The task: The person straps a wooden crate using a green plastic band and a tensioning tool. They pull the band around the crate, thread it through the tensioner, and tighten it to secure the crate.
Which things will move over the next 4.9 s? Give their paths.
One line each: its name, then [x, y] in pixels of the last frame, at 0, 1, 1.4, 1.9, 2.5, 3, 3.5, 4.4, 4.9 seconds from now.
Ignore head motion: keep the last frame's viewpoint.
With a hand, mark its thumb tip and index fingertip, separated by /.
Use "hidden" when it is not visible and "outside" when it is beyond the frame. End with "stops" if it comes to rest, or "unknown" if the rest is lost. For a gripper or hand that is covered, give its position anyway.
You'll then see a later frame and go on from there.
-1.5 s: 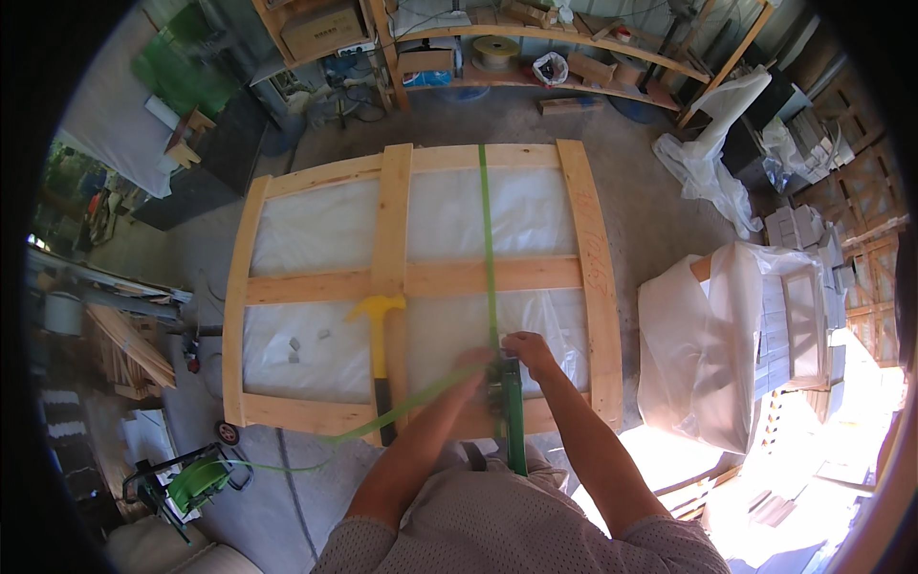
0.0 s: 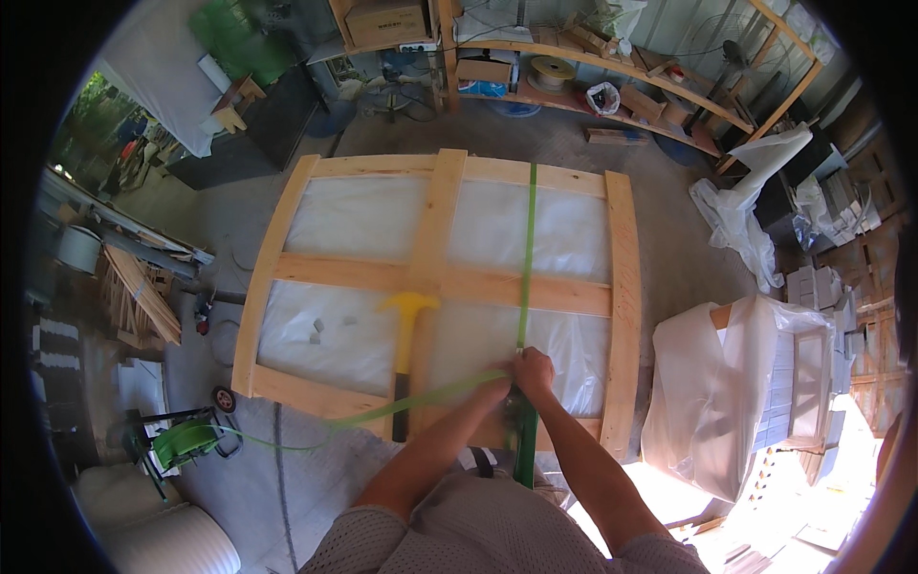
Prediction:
left hand: [516, 370]/[521, 371] [418, 484]/[423, 483] [402, 504]/[406, 507] [363, 515]/[370, 515] [323, 519]/[331, 518] [261, 511]/[267, 508] [170, 501]/[174, 504] [175, 471]/[177, 475] [179, 486]/[181, 490]
right hand: [516, 358]/[523, 362] [524, 336]/[528, 346] [560, 319]/[562, 327] [422, 277]/[426, 277] [254, 403]/[260, 404] [243, 432]/[250, 432] [293, 431]/[298, 433] [285, 443]/[286, 446] [287, 458]/[288, 462]

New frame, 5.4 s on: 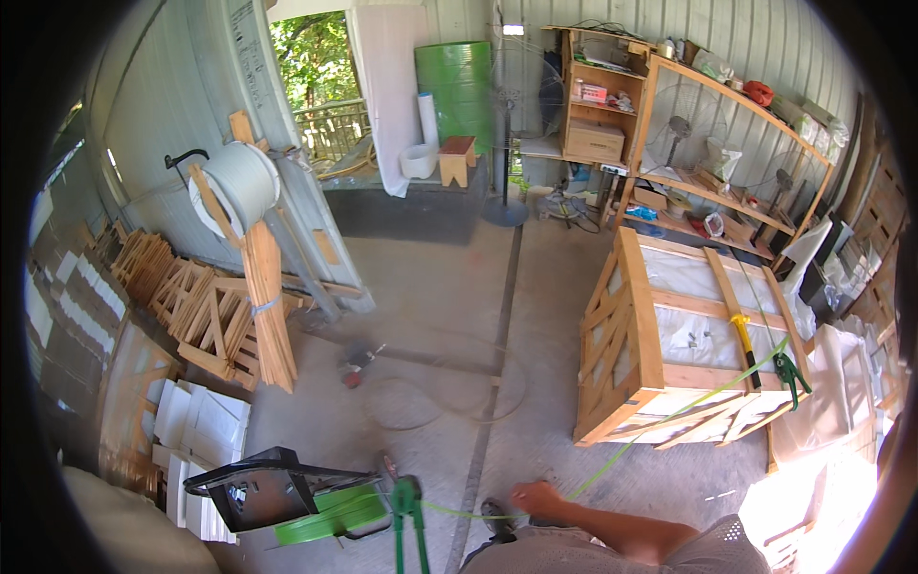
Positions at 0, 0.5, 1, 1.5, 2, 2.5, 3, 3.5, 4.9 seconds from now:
green long-handled strap crimper: [409, 519] [544, 516] [664, 516] [765, 498] [830, 392] [834, 320] [799, 312] [787, 328] [783, 332]
left hand: outside [483, 548]/[481, 552] [580, 517]/[568, 512] [659, 489]/[646, 480] [729, 401]/[724, 391] [741, 327]/[740, 320] [742, 301]/[738, 292] [746, 305]/[742, 298] [710, 268]/[713, 278]
right hand: [514, 508]/[512, 502] [531, 537]/[526, 530] [662, 500]/[664, 501] [800, 488]/[789, 505] [858, 415]/[855, 420] [870, 317]/[863, 332] [824, 289]/[821, 302] [804, 314]/[802, 325] [802, 329]/[799, 338]

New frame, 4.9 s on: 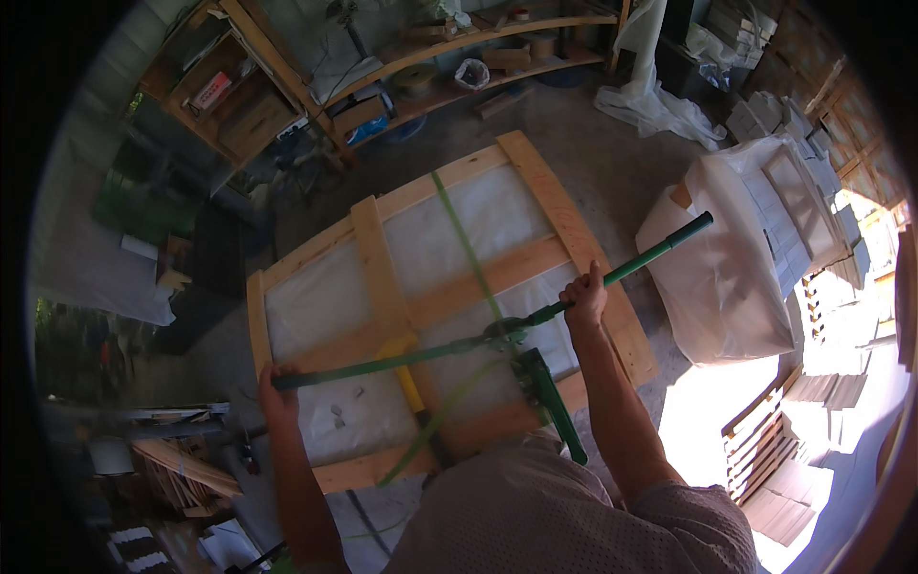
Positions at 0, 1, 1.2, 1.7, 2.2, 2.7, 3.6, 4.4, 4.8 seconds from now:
green long-handled strap crimper: [503, 331] [502, 331] [502, 331] [491, 331] [468, 358] [476, 362] [527, 378] [557, 361] [553, 346]
left hand: [264, 362]/[274, 374] [255, 354]/[267, 370] [256, 353]/[269, 369] [261, 363]/[274, 379] [232, 362]/[256, 378] [233, 369]/[257, 384] [228, 362]/[249, 374] [227, 378]/[247, 383] [231, 390]/[250, 395]
right hand: [596, 262]/[590, 285] [599, 261]/[594, 286] [598, 263]/[594, 286] [705, 207]/[697, 217] [706, 169]/[708, 204] [704, 170]/[706, 200] [692, 173]/[694, 197] [738, 192]/[727, 217] [731, 194]/[719, 215]

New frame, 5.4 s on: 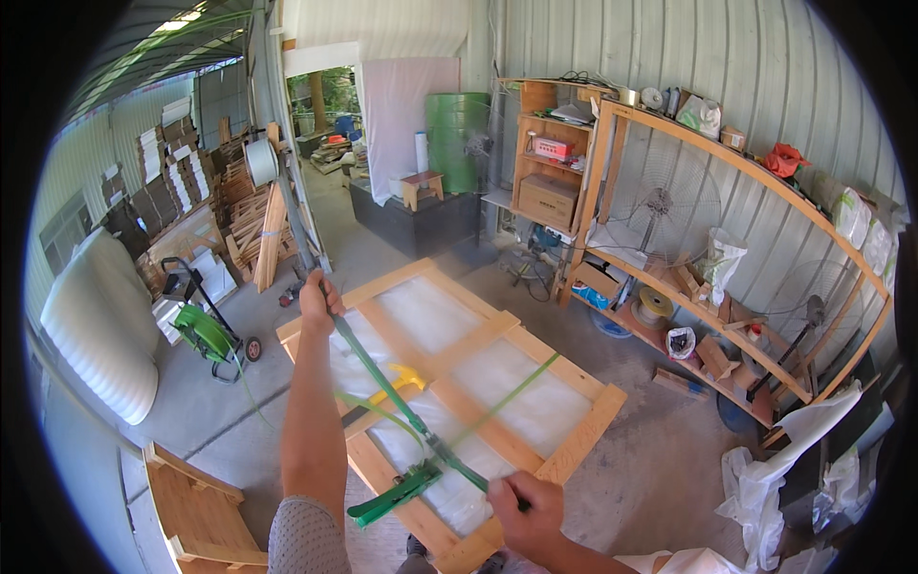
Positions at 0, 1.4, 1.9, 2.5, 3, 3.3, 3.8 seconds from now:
green long-handled strap crimper: [436, 448] [439, 449] [443, 455] [473, 453] [540, 435] [527, 443] [525, 445]
left hand: [320, 269]/[325, 288] [324, 275]/[332, 289] [303, 288]/[308, 304] [346, 297]/[356, 328] outside [514, 560]/[508, 565] [408, 564]/[412, 571]
right hand: [495, 479]/[497, 492] [608, 524]/[599, 527] outside outside [560, 527]/[567, 531] [584, 512]/[590, 514] [551, 514]/[554, 508]

